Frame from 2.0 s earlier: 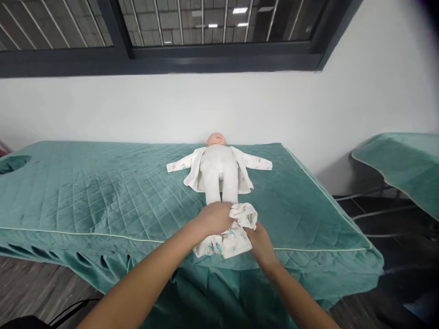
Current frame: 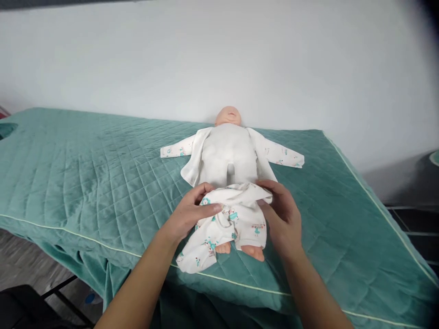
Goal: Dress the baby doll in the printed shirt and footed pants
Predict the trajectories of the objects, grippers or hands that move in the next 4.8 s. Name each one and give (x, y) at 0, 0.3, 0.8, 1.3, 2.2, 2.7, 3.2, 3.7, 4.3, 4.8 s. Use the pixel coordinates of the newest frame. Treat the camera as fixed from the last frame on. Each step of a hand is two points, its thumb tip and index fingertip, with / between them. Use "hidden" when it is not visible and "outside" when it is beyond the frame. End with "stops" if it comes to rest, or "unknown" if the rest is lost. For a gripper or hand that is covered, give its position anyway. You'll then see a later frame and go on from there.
white printed baby pants: (230, 221) (230, 220) (224, 213) (217, 215) (216, 216) (221, 218) (229, 246) (228, 261) (225, 249) (212, 225)
left hand: (224, 204)/(216, 198) (229, 185)/(224, 188) (216, 198)/(223, 191) (205, 181)/(212, 181) (213, 195)/(213, 188) (211, 194)/(214, 187) (217, 227)/(218, 222) (209, 260)/(209, 259) (208, 254)/(204, 236) (195, 200)/(195, 193)
right hand: (257, 199)/(258, 185) (221, 197)/(225, 190) (231, 183)/(235, 181) (219, 207)/(218, 194) (215, 211)/(214, 199) (220, 197)/(220, 190) (224, 204)/(218, 203) (228, 218)/(230, 225) (231, 214)/(223, 217) (221, 214)/(220, 212)

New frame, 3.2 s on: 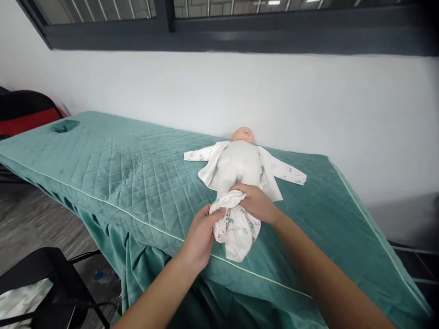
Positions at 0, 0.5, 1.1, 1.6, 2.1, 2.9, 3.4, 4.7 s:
white printed baby pants: (235, 226) (232, 241) (231, 232) (222, 215) (225, 214) (226, 213) (234, 208) (227, 212)
left hand: (229, 207)/(228, 208) (219, 234)/(217, 238) (217, 232)/(215, 221) (209, 195)/(210, 190) (209, 197)/(206, 201) (211, 200)/(210, 208) (217, 194)/(213, 197) (203, 204)/(207, 198)
right hand: (234, 198)/(229, 197) (235, 212)/(235, 218) (238, 209)/(231, 211) (230, 206)/(229, 206) (233, 200)/(235, 203) (232, 205)/(231, 204) (241, 189)/(244, 191) (230, 205)/(227, 206)

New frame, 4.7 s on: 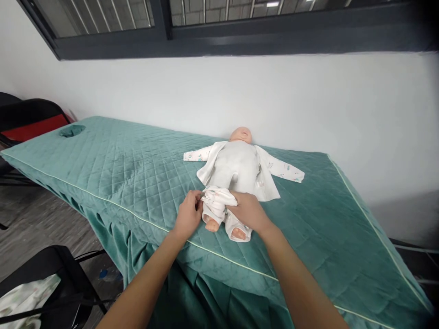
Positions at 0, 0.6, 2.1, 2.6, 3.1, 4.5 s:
white printed baby pants: (224, 209) (230, 211) (230, 211) (230, 211) (230, 211) (231, 198)
left hand: (201, 202)/(204, 196) (198, 170)/(198, 168) (188, 167)/(192, 162) (209, 177)/(213, 176) (212, 178)/(215, 178) (218, 165)/(213, 166)
right hand: (226, 202)/(224, 204) (247, 172)/(246, 173) (283, 181)/(290, 178) (255, 185)/(258, 196) (253, 186)/(256, 197) (260, 183)/(260, 190)

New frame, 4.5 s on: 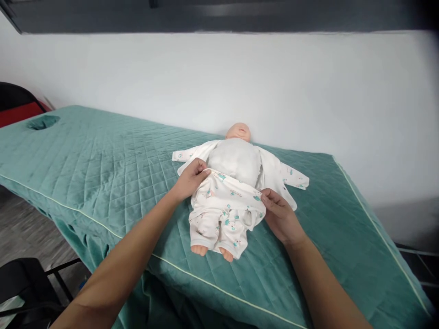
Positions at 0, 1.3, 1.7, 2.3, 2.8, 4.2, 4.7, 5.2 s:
right hand: (261, 195)/(260, 202) (255, 173)/(258, 168) (255, 186)/(256, 177) (252, 182)/(254, 178) (256, 174)/(255, 175) (255, 167)/(260, 169) (252, 176)/(256, 174) (252, 178)/(256, 178)

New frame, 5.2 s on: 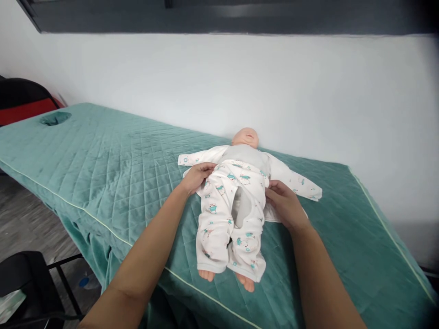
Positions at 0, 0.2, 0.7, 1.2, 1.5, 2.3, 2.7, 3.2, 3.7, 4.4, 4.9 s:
left hand: (218, 172)/(218, 168) (216, 177)/(219, 169) (217, 180)/(217, 172) (215, 176)/(215, 173) (223, 174)/(219, 169) (223, 178)/(228, 167) (225, 180)/(230, 171) (230, 174)/(229, 168) (230, 172)/(230, 169) (231, 168)/(233, 168) (228, 165)/(232, 168)

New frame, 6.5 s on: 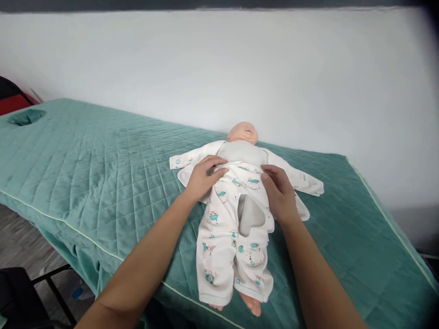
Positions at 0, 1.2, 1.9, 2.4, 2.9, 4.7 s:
white printed baby pants: (236, 227) (236, 223) (238, 221) (238, 214) (237, 215) (238, 211)
left hand: (228, 169)/(229, 164) (236, 147)/(232, 151) (228, 150)/(226, 152) (226, 143)/(224, 146) (223, 149)/(233, 147) unknown
right hand: (263, 174)/(262, 167) (260, 164)/(268, 173) (261, 159)/(261, 165) (263, 150)/(264, 160) unknown

